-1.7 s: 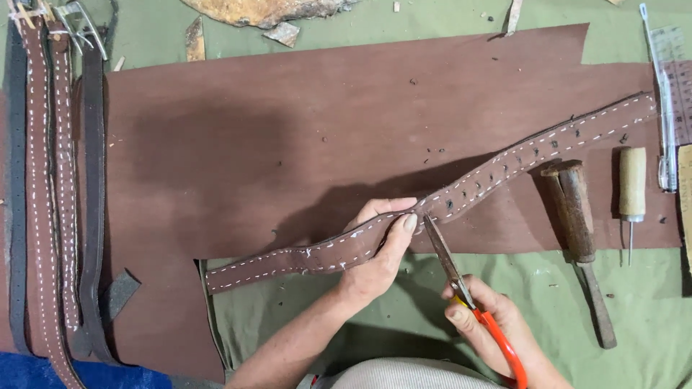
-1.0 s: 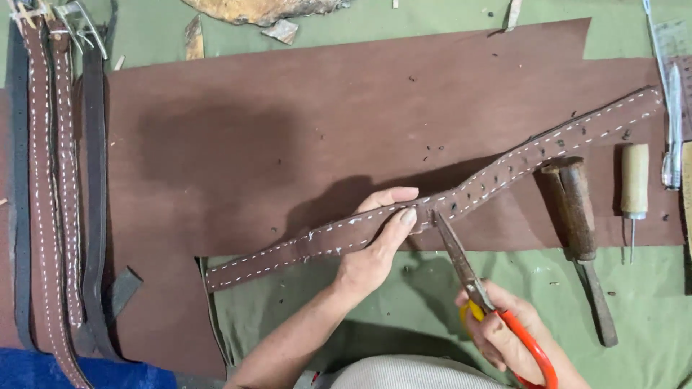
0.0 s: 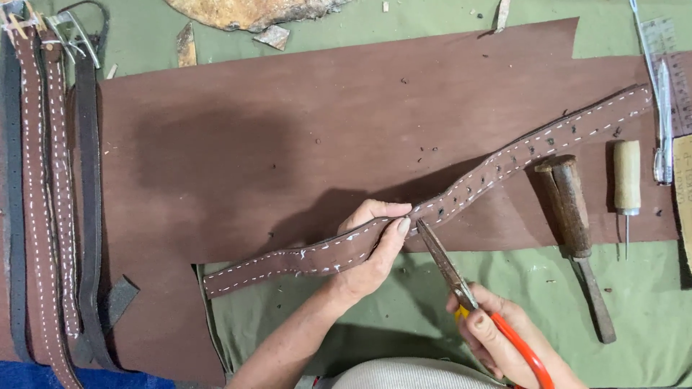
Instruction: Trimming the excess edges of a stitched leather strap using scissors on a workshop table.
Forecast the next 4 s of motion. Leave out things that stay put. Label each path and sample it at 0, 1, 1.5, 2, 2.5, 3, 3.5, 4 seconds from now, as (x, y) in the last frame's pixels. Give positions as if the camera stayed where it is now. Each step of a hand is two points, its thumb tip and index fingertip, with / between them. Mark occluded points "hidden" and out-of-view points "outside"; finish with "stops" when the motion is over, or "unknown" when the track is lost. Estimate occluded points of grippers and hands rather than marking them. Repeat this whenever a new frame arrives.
brown leather strap with white stitching: (422, 217) (416, 217) (417, 218) (415, 222) (422, 218) (428, 220) (421, 205) (413, 206)
scissors with red and yellow handles: (466, 297) (471, 297) (469, 298) (466, 298) (471, 296) (472, 304) (456, 284) (449, 291)
left hand: (401, 221)/(407, 213) (399, 222)/(399, 207) (400, 221)/(402, 208) (399, 226)/(402, 223) (401, 232)/(411, 218) (403, 237)/(417, 230) (409, 230)/(387, 185) (414, 247)/(455, 241)
right hand: (471, 312)/(446, 316) (483, 317)/(448, 310) (475, 315)/(450, 312) (477, 320)/(448, 319) (472, 318)/(455, 306) (464, 324)/(458, 324) (441, 298)/(442, 306) (444, 310)/(434, 321)

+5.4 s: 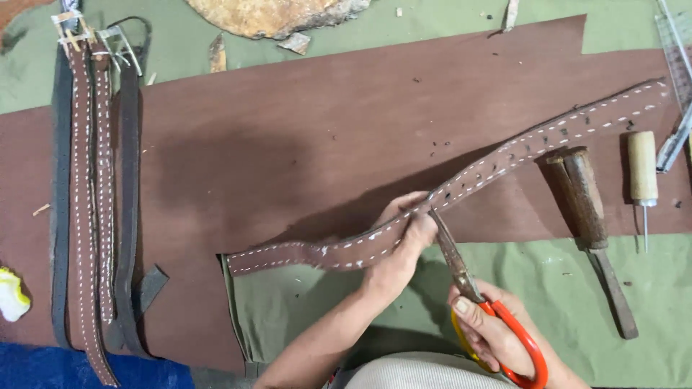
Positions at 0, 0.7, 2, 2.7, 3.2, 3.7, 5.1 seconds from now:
brown leather strap with white stitching: (430, 203) (446, 219) (444, 186) (445, 186) (439, 188) (435, 185) (443, 188)
scissors with red and yellow handles: (466, 285) (541, 246) (494, 275) (485, 273) (474, 272) (469, 272) (467, 275)
left hand: (428, 217)/(426, 198) (418, 216)/(439, 230) (447, 196)/(449, 180) (444, 197)/(446, 183) (441, 199)/(444, 191) (427, 185)/(428, 199) (435, 185)/(431, 205)
right hand: (454, 301)/(460, 318) (531, 261)/(511, 235) (542, 293)/(462, 287) (526, 289)/(453, 287) (497, 290)/(448, 287) (489, 291)/(445, 288) (466, 289)/(443, 294)

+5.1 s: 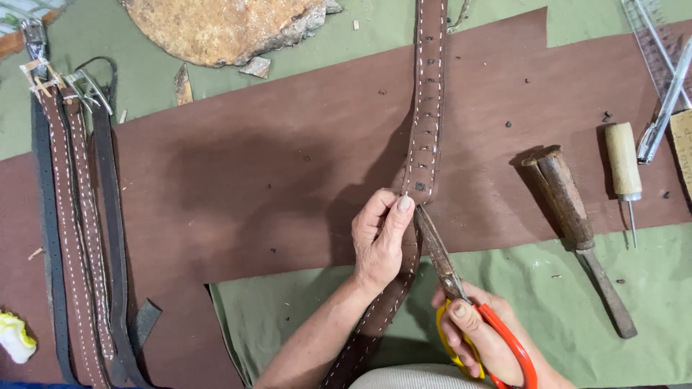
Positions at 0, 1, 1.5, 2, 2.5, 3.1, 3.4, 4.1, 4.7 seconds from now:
brown leather strap with white stitching: (416, 202) (419, 224) (420, 228) (418, 238) (415, 245) (413, 248) (418, 248) (409, 248) (403, 247)
scissors with red and yellow handles: (453, 286) (499, 293) (503, 283) (510, 292) (506, 300) (503, 300) (508, 306) (491, 293) (486, 292)
left hand: (407, 200)/(406, 220) (416, 244)/(407, 252) (418, 247)/(402, 259) (411, 255)/(394, 265) (408, 260)/(388, 272) (407, 264)/(392, 275) (405, 266)/(388, 281) (399, 264)/(381, 278) (397, 262)/(376, 278)
right hand: (451, 303)/(431, 306) (483, 341)/(495, 283) (492, 330)/(515, 270) (504, 336)/(514, 285) (506, 334)/(511, 325) (489, 340)/(523, 282) (500, 343)/(515, 332) (484, 330)/(504, 283) (475, 329)/(497, 279)

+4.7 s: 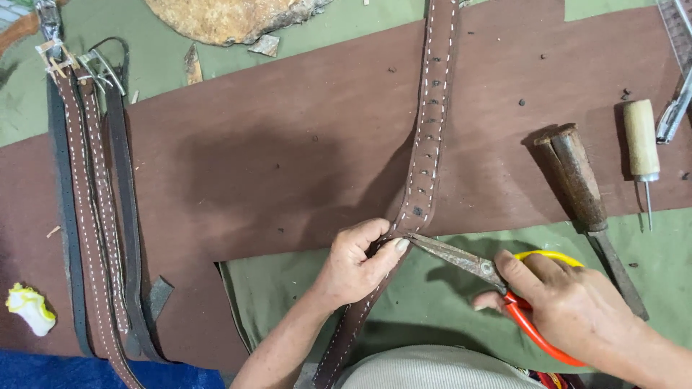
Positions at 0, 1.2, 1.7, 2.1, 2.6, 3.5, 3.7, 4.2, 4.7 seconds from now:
brown leather strap with white stitching: (409, 225) (414, 236) (413, 232) (397, 220) (359, 218) (367, 232) (374, 203) (368, 222) (368, 230)
scissors with red and yellow handles: (492, 272) (492, 276) (485, 284) (466, 282) (423, 291) (412, 308) (420, 290) (420, 312) (442, 302)
left hand: (402, 240)/(381, 255) (403, 248)/(376, 263) (405, 248)/(375, 257) (438, 301)/(436, 294) (382, 257)/(416, 240) (369, 284)/(400, 300) (388, 253)/(422, 245) (341, 232)/(341, 233) (344, 234)/(343, 253)
right hand: (479, 308)/(503, 259) (480, 305)/(497, 262) (475, 308)/(481, 290) (454, 304)/(457, 297) (421, 315)/(424, 332) (407, 341)/(418, 339) (406, 309)/(432, 344) (419, 334)/(409, 342) (449, 327)/(422, 314)

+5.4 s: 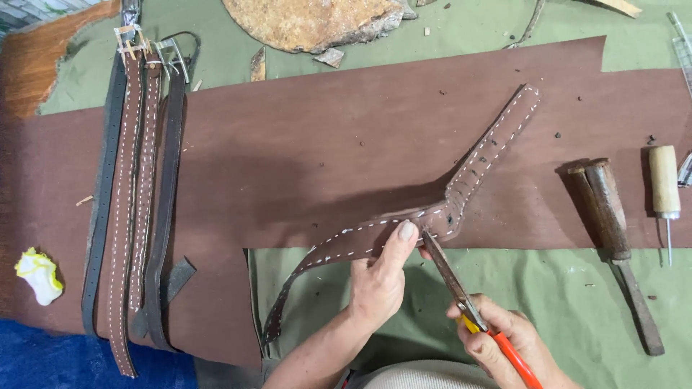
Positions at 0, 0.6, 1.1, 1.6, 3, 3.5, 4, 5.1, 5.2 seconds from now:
brown leather strap with white stitching: (425, 225) (425, 232) (430, 234) (431, 235) (430, 231) (423, 232) (411, 215) (415, 221) (416, 221)
scissors with red and yellow handles: (469, 310) (469, 313) (473, 312) (473, 311) (468, 309) (476, 313) (484, 310) (467, 306) (466, 306)
left hand: (410, 225)/(425, 239) (409, 236)/(421, 248) (414, 245)/(428, 214) (418, 247)/(426, 215) (420, 247)/(422, 224) (404, 238)/(414, 216) (390, 222)/(395, 196) (397, 225)/(405, 202) (398, 225)/(407, 202)
right hand: (470, 337)/(447, 319) (459, 332)/(448, 311) (496, 336)/(448, 336) (465, 335)/(453, 307) (454, 326)/(449, 304) (531, 348)/(452, 326) (498, 330)/(460, 322) (485, 326)/(443, 319) (472, 324)/(445, 317)

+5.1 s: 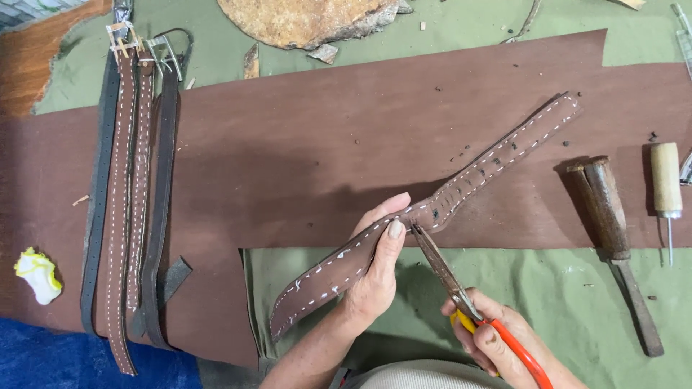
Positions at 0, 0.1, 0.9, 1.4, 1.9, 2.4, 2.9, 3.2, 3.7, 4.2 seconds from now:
brown leather strap with white stitching: (413, 220) (414, 220) (421, 224) (420, 223) (429, 228) (424, 219) (423, 215) (422, 216) (422, 216) (423, 206)
scissors with red and yellow handles: (467, 306) (466, 306) (464, 307) (466, 309) (471, 314) (466, 304) (465, 300) (464, 301) (464, 301) (459, 292)
left hand: (394, 225)/(403, 201) (396, 225)/(405, 201) (407, 233)/(413, 209) (403, 228)/(408, 206) (414, 239)/(416, 212) (404, 226)/(405, 231) (404, 223)/(415, 236) (406, 229)/(417, 225) (408, 229)/(411, 234) (417, 228)/(430, 205)
right hand: (485, 327)/(443, 319) (472, 324)/(445, 317) (465, 327)/(445, 308) (478, 324)/(442, 317) (470, 326)/(448, 326) (460, 320)/(447, 307) (472, 325)/(444, 307) (460, 321)/(447, 302) (446, 318)/(445, 303) (438, 303)/(443, 304)

